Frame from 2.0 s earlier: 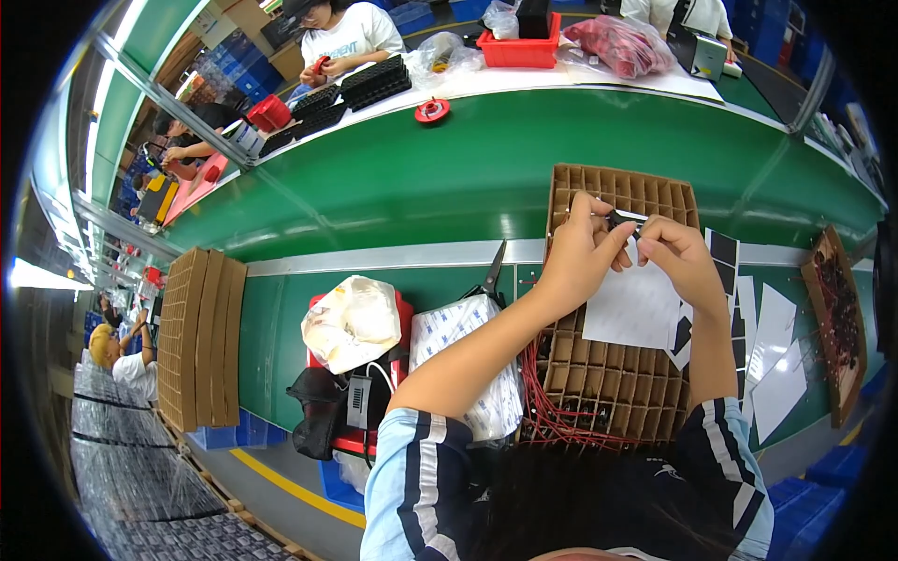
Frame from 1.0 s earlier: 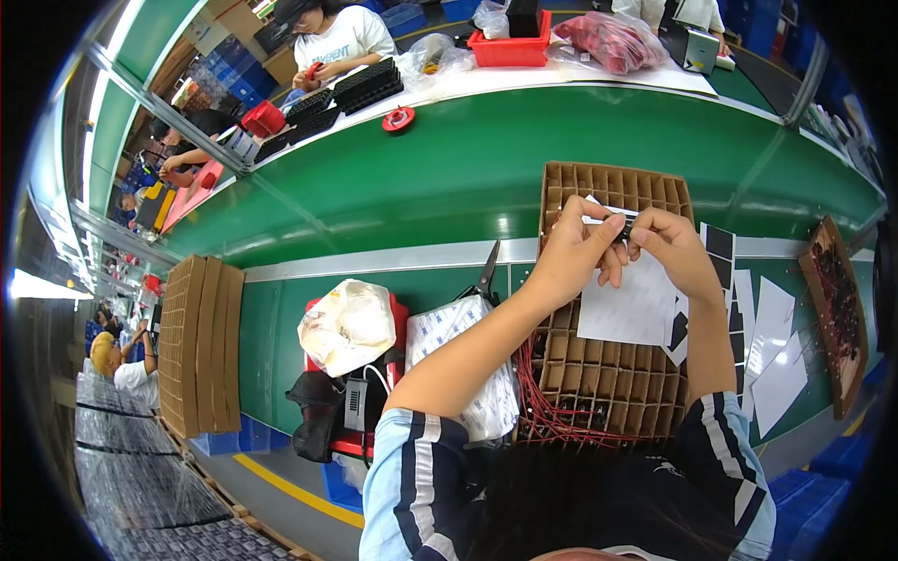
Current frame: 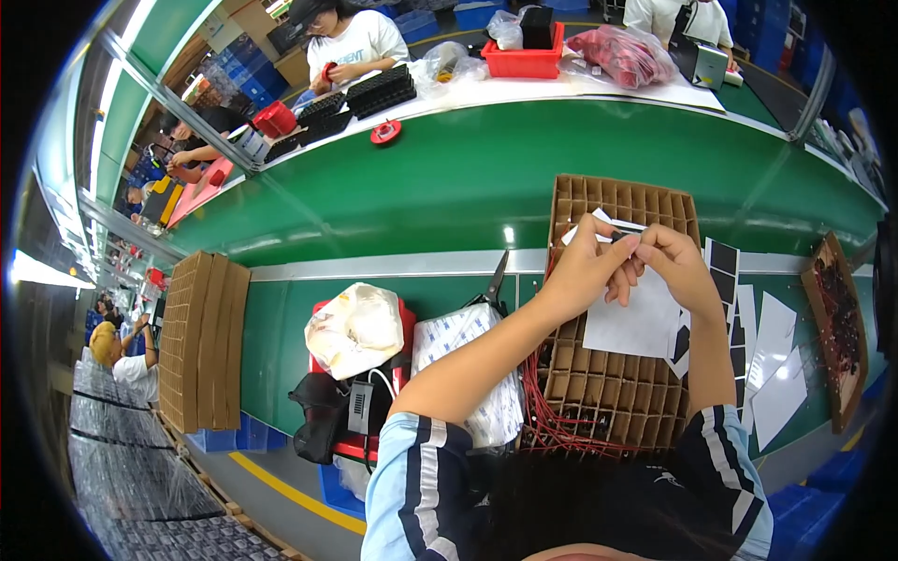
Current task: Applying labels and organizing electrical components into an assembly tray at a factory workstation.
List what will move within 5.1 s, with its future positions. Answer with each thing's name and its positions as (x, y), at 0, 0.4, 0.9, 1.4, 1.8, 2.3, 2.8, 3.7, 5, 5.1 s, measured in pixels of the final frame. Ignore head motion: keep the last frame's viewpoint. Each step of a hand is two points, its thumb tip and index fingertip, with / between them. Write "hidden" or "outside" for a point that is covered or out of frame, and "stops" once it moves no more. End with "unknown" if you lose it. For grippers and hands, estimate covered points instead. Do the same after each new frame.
left hand: (630, 237)/(614, 238) (623, 229)/(615, 239) (629, 236)/(605, 236) (626, 233)/(607, 238) (623, 230)/(607, 237) (622, 231)/(606, 239) (619, 230)/(613, 239) (629, 241)/(611, 232) (607, 220)/(614, 220) (608, 219)/(615, 219)
right hand: (639, 248)/(642, 258) (637, 243)/(640, 257) (635, 246)/(641, 259) (633, 241)/(638, 257) (635, 240)/(639, 256) (633, 241)/(639, 256) (636, 242)/(638, 255) (635, 247)/(637, 257) (623, 264)/(629, 238) (622, 265)/(626, 236)

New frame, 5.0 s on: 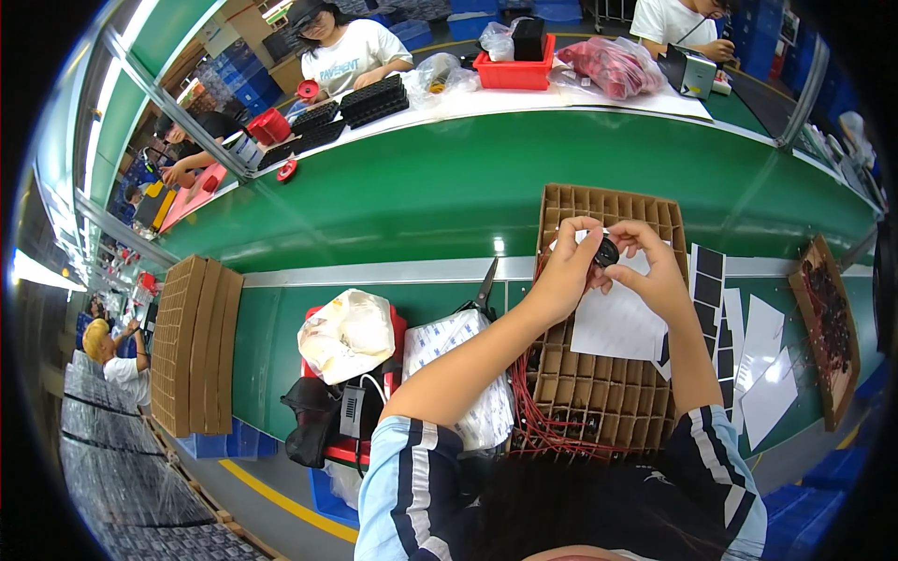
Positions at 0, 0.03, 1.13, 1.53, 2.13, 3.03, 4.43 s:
small round black speaker with red wire: (605, 252) (607, 253) (620, 236) (614, 243) (604, 248) (615, 253) (614, 263)
left hand: (595, 228)/(602, 228) (597, 227)/(603, 227) (609, 247)/(590, 214) (599, 237)/(599, 216) (602, 239)/(590, 210) (614, 250)/(606, 214) (618, 254)/(608, 218)
right hand: (611, 270)/(616, 245) (610, 271)/(613, 243) (616, 254)/(621, 216) (611, 262)/(614, 225) (609, 267)/(609, 225) (612, 271)/(610, 237) (601, 276)/(599, 233)

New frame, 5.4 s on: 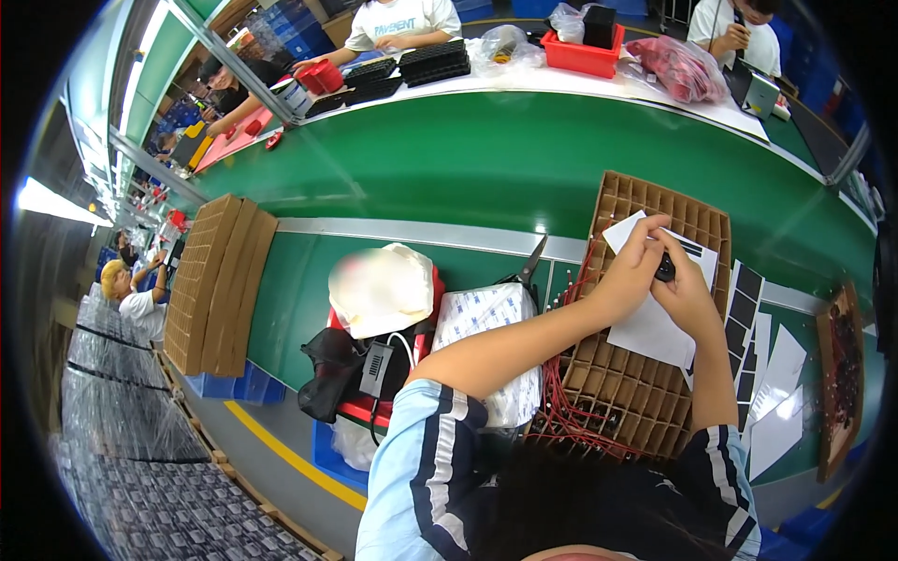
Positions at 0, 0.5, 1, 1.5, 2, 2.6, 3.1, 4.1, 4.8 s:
small round black speaker with red wire: (665, 268) (687, 240) (696, 237) (686, 242) (678, 241) (735, 223) (701, 255) (640, 236) (632, 248)
left hand: (659, 242)/(667, 218) (665, 232)/(675, 229) (672, 248)/(669, 250) (673, 248)/(669, 249) (664, 247)/(661, 243) (674, 264)/(676, 226) (670, 242)/(677, 231) (641, 216)/(649, 233) (652, 243)/(649, 249)
right hand: (648, 279)/(653, 231) (678, 248)/(684, 229) (697, 237)/(693, 216) (683, 243)/(684, 225) (673, 243)/(678, 224) (735, 228)/(737, 206) (698, 254)/(691, 240) (652, 282)/(650, 276) (679, 286)/(674, 300)

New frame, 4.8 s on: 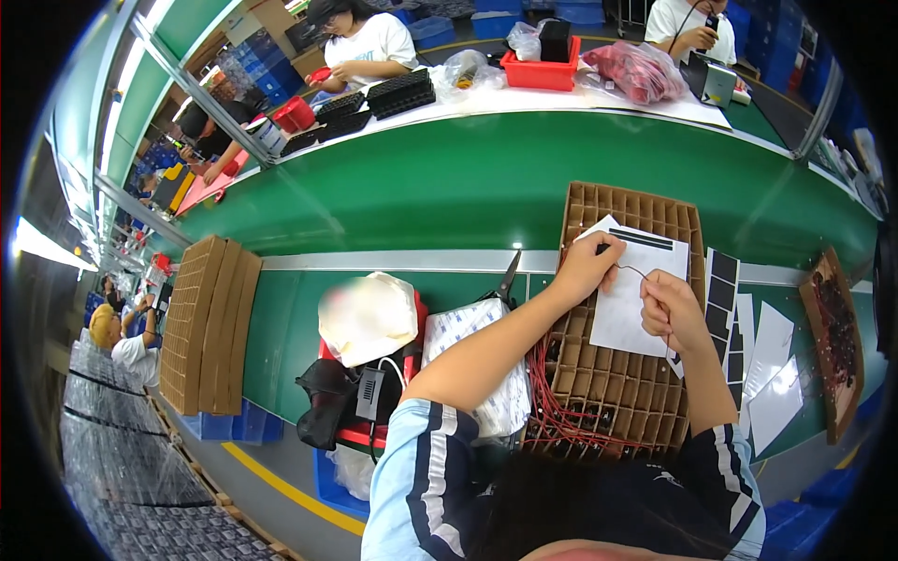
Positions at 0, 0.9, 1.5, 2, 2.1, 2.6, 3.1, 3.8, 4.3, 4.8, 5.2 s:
small round black speaker with red wire: (603, 250) (591, 234) (591, 237) (589, 237) (589, 237) (588, 239) (587, 237) (590, 239) (602, 249) (616, 257) (580, 245)
left hand: (623, 243)/(621, 249) (603, 228)/(602, 226) (608, 226)/(604, 245) (602, 224)/(600, 246) (603, 224)/(601, 245) (603, 227)/(600, 246) (600, 225)/(600, 244) (606, 227)/(604, 247) (614, 240)/(609, 260) (621, 251)/(614, 267) (600, 238)/(596, 252)

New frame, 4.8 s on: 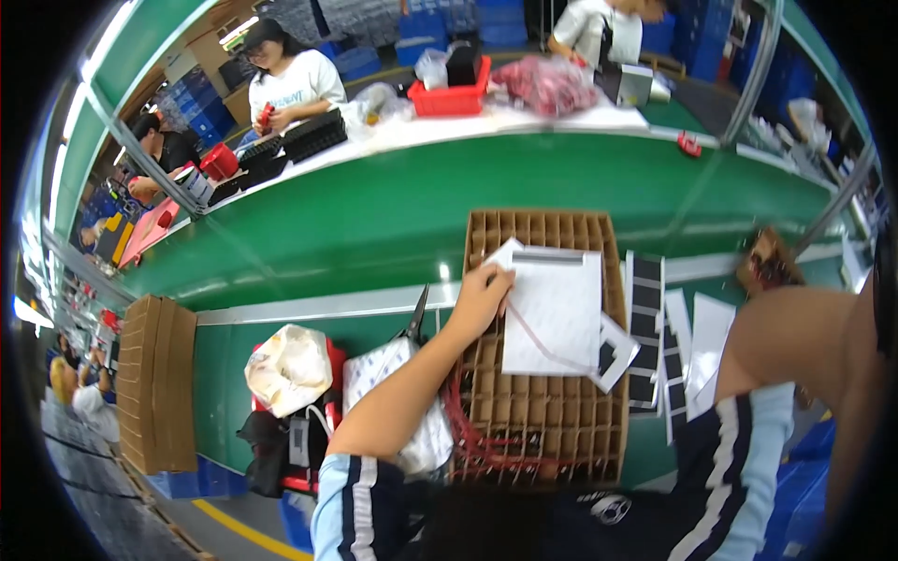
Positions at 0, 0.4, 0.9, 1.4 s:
small round black speaker with red wire: (494, 279) (455, 275) (465, 275) (476, 269)
left hand: (497, 272)/(494, 290) (474, 264)/(473, 279) (485, 266)/(483, 282) (491, 261)/(489, 275)

